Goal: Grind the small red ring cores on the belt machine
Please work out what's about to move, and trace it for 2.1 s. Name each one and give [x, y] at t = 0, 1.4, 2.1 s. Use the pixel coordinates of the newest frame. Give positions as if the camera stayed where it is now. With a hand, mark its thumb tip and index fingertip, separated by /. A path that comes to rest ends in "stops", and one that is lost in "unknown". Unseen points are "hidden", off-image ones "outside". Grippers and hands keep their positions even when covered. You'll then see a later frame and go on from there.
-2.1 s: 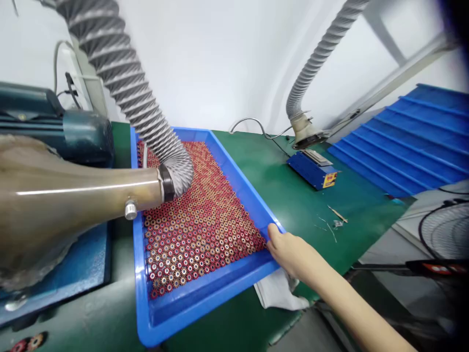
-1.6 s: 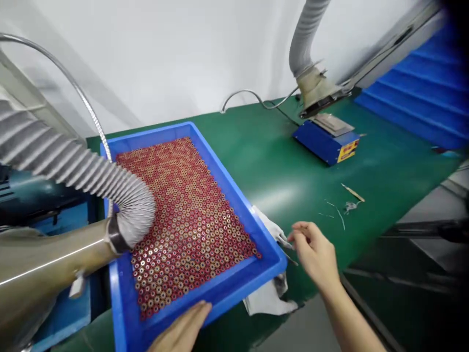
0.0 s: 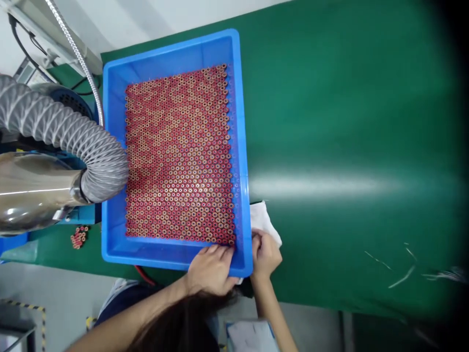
left hand: [239, 278]/[234, 251] [227, 270]/[238, 257] [222, 270]/[235, 255]

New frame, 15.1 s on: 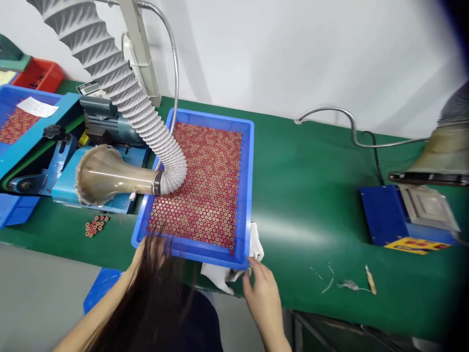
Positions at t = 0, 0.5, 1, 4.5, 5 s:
right hand: [244, 270]/[243, 257] [241, 248]/[237, 248] [245, 249]/[240, 248] unknown

